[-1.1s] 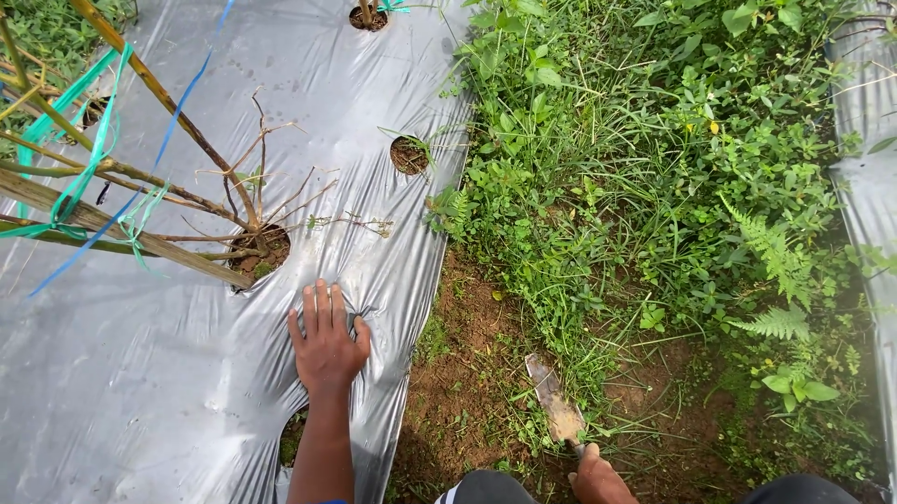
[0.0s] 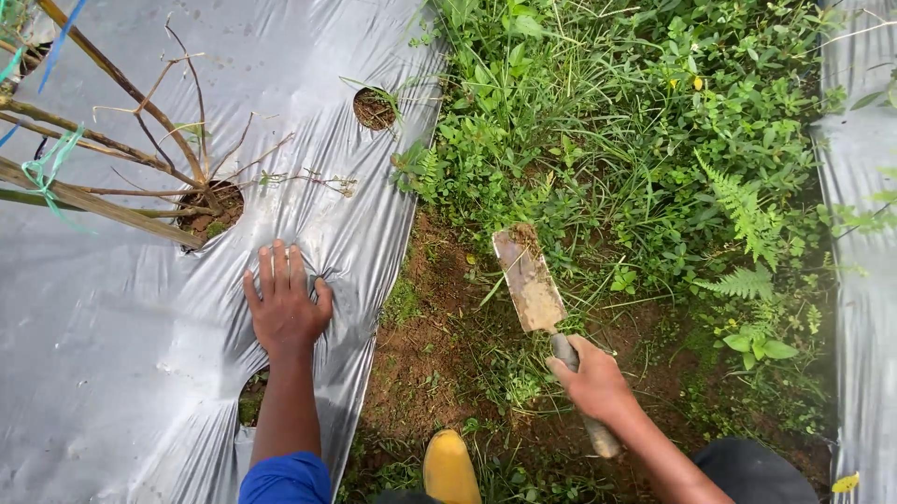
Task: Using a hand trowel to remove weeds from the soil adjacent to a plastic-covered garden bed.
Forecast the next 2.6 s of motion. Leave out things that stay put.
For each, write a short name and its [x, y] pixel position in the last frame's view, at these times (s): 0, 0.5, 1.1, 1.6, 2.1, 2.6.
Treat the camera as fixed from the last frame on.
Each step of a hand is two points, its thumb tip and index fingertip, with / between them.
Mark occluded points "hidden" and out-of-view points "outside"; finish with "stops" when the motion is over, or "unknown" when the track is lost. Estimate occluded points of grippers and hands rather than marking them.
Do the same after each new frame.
metal hand trowel with wooden handle: [544, 314] [561, 309] [513, 332] [509, 344] stops
left hand: [318, 281]/[293, 248] [342, 286]/[308, 250] [526, 256]/[434, 167] [513, 253]/[448, 171] [516, 246]/[485, 220] [502, 238]/[467, 240]
right hand: [549, 364]/[556, 368] [558, 358]/[559, 364] [515, 387]/[508, 376] [512, 399]/[514, 366] [521, 402]/[529, 383] [529, 407]/[530, 420]

